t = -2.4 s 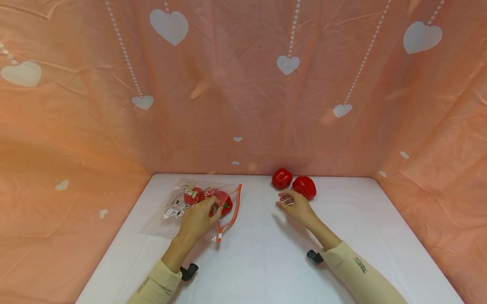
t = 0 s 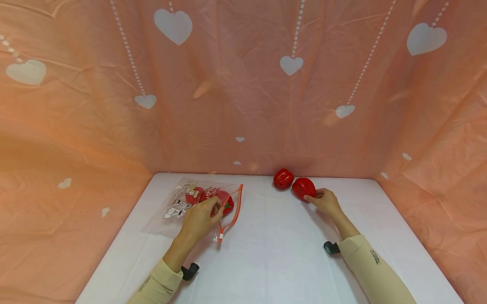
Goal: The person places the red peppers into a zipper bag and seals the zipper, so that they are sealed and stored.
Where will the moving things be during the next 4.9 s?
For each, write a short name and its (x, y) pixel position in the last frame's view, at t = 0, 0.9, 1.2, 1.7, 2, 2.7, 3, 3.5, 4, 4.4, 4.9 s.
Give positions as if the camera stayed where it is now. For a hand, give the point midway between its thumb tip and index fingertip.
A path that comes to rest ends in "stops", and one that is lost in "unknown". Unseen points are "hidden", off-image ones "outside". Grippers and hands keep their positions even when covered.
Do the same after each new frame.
red bell pepper: (304, 189) (284, 200) (272, 204) (252, 211) (247, 213) (239, 211) (237, 208) (236, 205) (233, 203) (229, 200) (227, 199)
right hand: (309, 196) (289, 206) (277, 210) (259, 216) (252, 218) (244, 215) (243, 211) (242, 209) (240, 206) (236, 205) (234, 204)

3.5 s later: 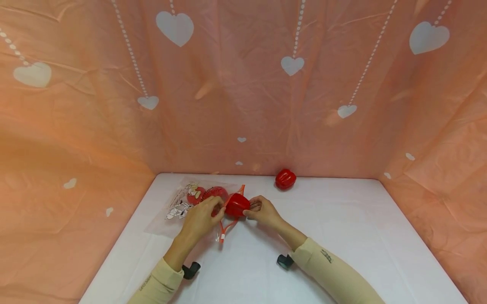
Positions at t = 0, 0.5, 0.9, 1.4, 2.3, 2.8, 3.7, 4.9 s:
red bell pepper: (237, 205) (234, 203) (231, 200) (229, 199) (221, 198) (211, 196) stops
right hand: (244, 209) (242, 206) (238, 205) (236, 204) (228, 206) (223, 213) (226, 213) (252, 209)

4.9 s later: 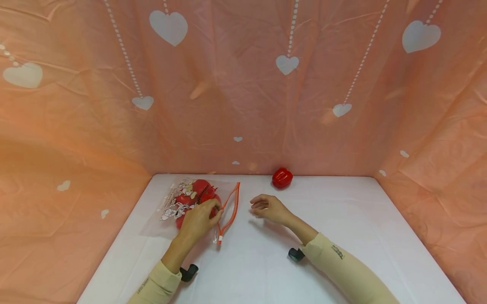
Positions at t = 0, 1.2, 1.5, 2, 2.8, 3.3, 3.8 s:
right hand: (248, 208) (276, 186) (278, 182) (281, 178) stops

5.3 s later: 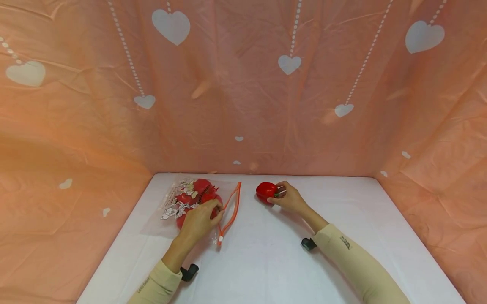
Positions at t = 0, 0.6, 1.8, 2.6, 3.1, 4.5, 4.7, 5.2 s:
red bell pepper: (266, 192) (253, 198) (236, 202) (231, 201) (228, 200) (220, 195) stops
right hand: (269, 194) (256, 199) (238, 203) (237, 202) (235, 201) (226, 202) (226, 202) (229, 206)

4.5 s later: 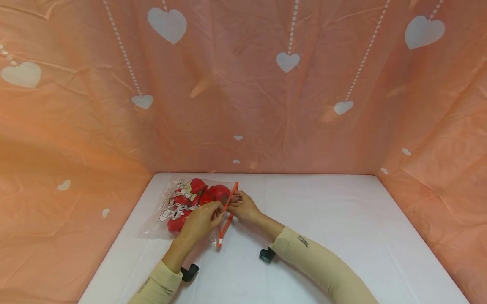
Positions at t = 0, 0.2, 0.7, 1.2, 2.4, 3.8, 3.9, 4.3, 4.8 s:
left hand: (220, 215) (220, 216) (217, 219) (212, 228) (205, 244) (207, 242) (208, 241) (209, 239) (208, 236)
right hand: (226, 202) (226, 202) (228, 205) (229, 222) (218, 243) (213, 235) stops

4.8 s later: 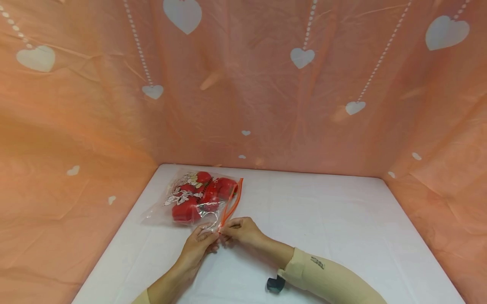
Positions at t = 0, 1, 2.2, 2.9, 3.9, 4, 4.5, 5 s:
right hand: (218, 232) (215, 234) (219, 225) (221, 219) (227, 205) (227, 204) (230, 200) (233, 193)

